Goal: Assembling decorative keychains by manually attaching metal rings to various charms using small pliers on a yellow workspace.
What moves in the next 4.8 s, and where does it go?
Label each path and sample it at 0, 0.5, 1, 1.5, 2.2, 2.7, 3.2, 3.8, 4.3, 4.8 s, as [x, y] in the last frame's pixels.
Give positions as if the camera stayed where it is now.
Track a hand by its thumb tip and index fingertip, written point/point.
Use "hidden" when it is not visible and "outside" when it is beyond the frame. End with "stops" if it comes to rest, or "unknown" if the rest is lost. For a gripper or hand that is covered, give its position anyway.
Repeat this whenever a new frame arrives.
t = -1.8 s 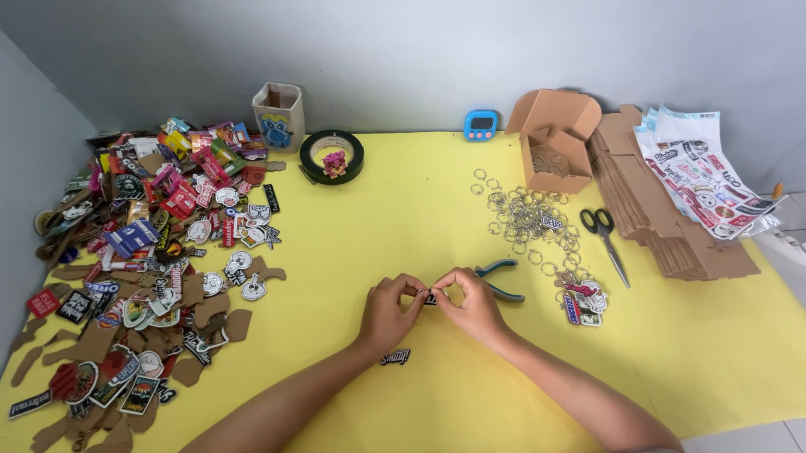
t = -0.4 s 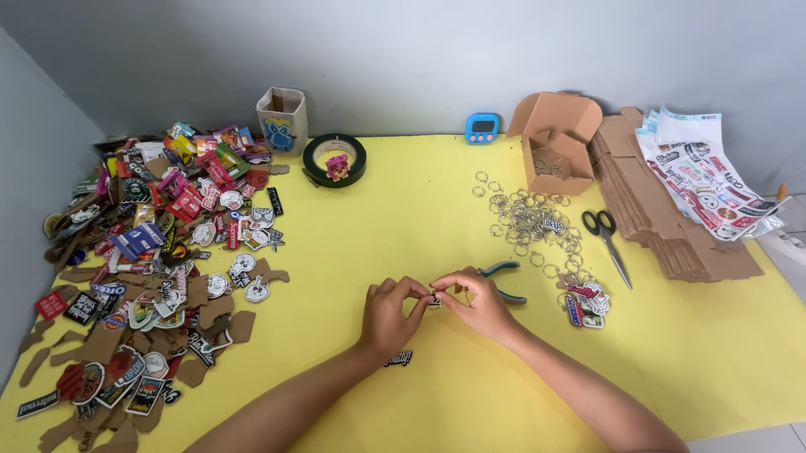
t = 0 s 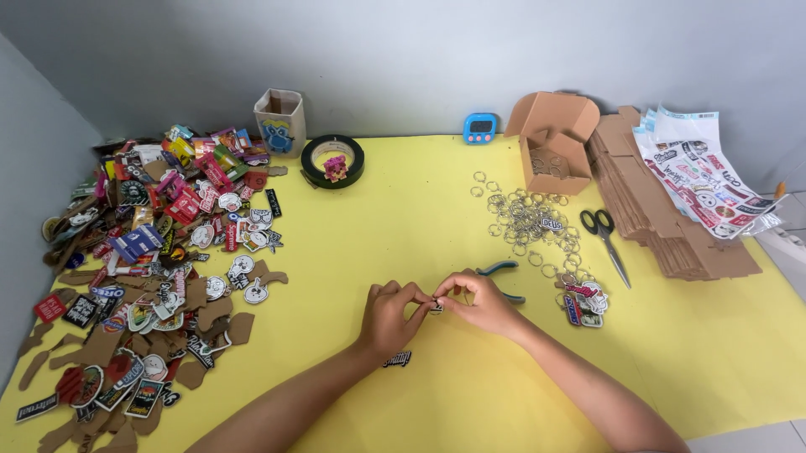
black-and-white UH! charm with key ring: [436, 306] [442, 315] [436, 308] [435, 313] [434, 315] [434, 318] [434, 329] stops
small teal-handled pliers: [494, 279] [494, 279] [494, 279] [494, 279] [483, 274] [471, 286] [459, 312] stops
left hand: [429, 304]/[425, 305] [432, 310]/[428, 310] [438, 307]/[434, 300] [437, 307]/[437, 303] [434, 306]/[437, 304] [438, 309]/[439, 309] [435, 321]/[433, 321] stops
right hand: [440, 301]/[436, 296] [442, 305]/[442, 305] [441, 301]/[439, 298] [442, 300]/[441, 300] [485, 289]/[483, 267] [459, 304]/[458, 282] [464, 308]/[459, 300] [466, 317]/[455, 304] [460, 316]/[454, 303] [462, 310]/[454, 304]

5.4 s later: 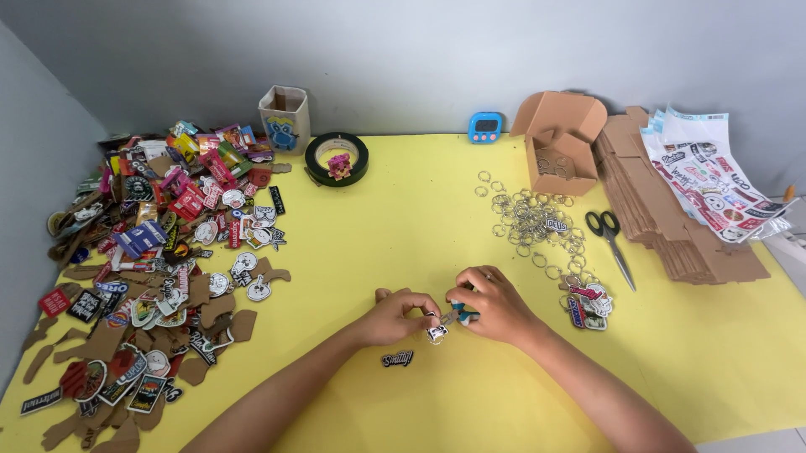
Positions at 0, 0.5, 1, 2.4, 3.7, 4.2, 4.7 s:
black-and-white UH! charm with key ring: [436, 331] [436, 329] [437, 314] stops
left hand: [440, 323]/[434, 324] [441, 321]/[435, 323] [439, 314]/[436, 313] [434, 307]/[439, 309] stops

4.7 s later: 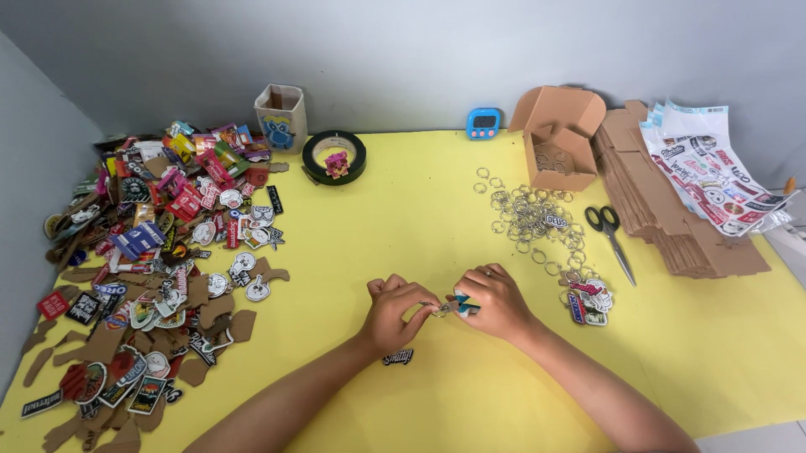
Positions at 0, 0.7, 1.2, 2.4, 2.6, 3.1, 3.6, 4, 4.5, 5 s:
black-and-white UH! charm with key ring: [436, 308] [436, 308] [437, 310] [435, 305] [432, 299] [425, 290] [433, 305] [445, 316] [556, 283] [583, 299]
small teal-handled pliers: [462, 306] [461, 305] [463, 307] [463, 303] [465, 296] [449, 329] stops
left hand: [435, 305]/[439, 307] [435, 306]/[439, 306] [438, 309]/[441, 308] [436, 305]/[438, 302] [431, 295]/[428, 295] [418, 284]/[417, 289] [429, 299]/[423, 304] [439, 314]/[431, 315] [436, 314]/[437, 309] [419, 296]/[423, 289]
right hand: [458, 299]/[460, 298] [460, 299]/[463, 299] [460, 301]/[464, 302] [459, 299]/[460, 295] [450, 302]/[454, 274] [439, 343]/[438, 315] [444, 314]/[445, 316] [459, 295]/[458, 292] [556, 257]/[546, 258] [586, 252]/[579, 250]

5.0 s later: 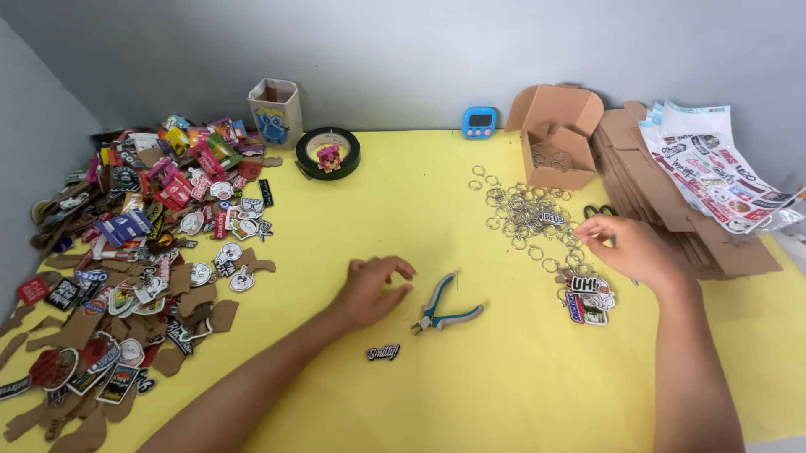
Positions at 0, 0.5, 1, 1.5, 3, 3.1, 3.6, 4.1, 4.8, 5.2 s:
blue rectangular charm with white lettering: [125, 226] [125, 226] [124, 203] [113, 214] hidden hidden hidden hidden [132, 239] [132, 239]
left hand: [408, 286]/[412, 279] [187, 247]/[182, 241] [152, 246]/[157, 213] [167, 231]/[121, 203] [182, 257]/[180, 229] [195, 256]/[199, 246] [180, 278]/[169, 242] [121, 217]/[121, 200] [184, 271]/[176, 268] [197, 274]/[173, 275]
right hand: [584, 240]/[577, 240] [421, 407]/[414, 408] [421, 385]/[415, 387] [420, 381]/[415, 385] stops

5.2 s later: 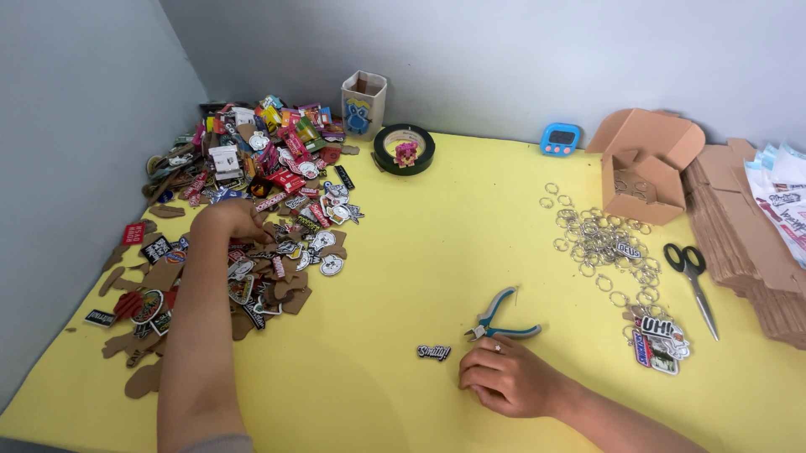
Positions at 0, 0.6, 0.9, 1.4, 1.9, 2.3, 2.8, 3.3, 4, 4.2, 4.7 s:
long white charm with black script lettering: hidden hidden hidden [440, 262] [484, 306] [481, 311] [478, 298] [475, 299] [466, 295] stops
left hand: [272, 242]/[252, 239] [241, 201]/[251, 202] [262, 186]/[269, 198] [437, 271]/[451, 255] [484, 318]/[496, 295] [481, 318]/[487, 310] [467, 295]/[477, 295] [461, 290]/[473, 293] [471, 298]/[469, 288] [469, 296]/[469, 289] [472, 300]/[472, 293]
right hand: [470, 379]/[465, 386] [469, 377]/[464, 386] [469, 378]/[464, 385] [470, 378]/[464, 379] [505, 312]/[506, 305] [503, 318]/[493, 311] [527, 292]/[517, 285] [526, 300]/[522, 299] [529, 294]/[533, 292] [530, 293]/[537, 291] [536, 291]/[541, 290]

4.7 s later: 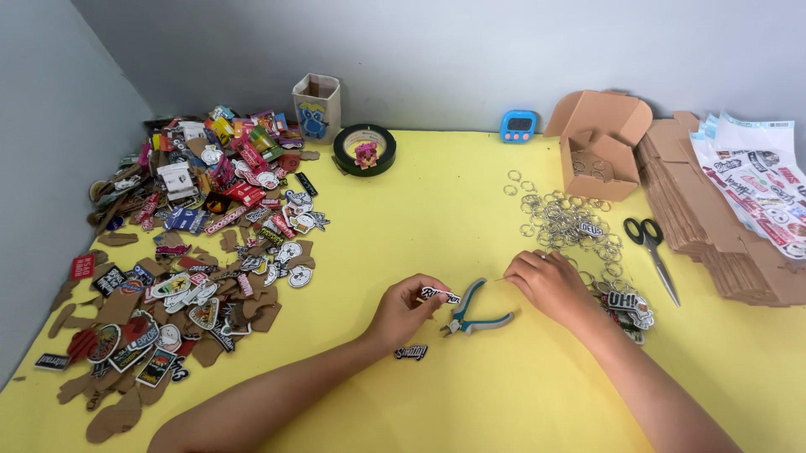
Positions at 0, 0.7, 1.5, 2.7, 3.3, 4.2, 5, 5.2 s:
thin metal needle: [501, 279] [500, 278] [472, 301] [463, 304] [463, 304] [460, 302] [452, 303] [453, 302]
left hand: [446, 298]/[446, 290] [439, 293]/[443, 285] [442, 297]/[441, 290] [452, 309]/[438, 315] stops
right hand: [509, 280]/[514, 278] [511, 279]/[516, 278] [484, 308]/[478, 305] [472, 312]/[480, 318] [473, 312]/[480, 318] [469, 311]/[473, 319] [462, 308]/[469, 321] [461, 307]/[466, 314]

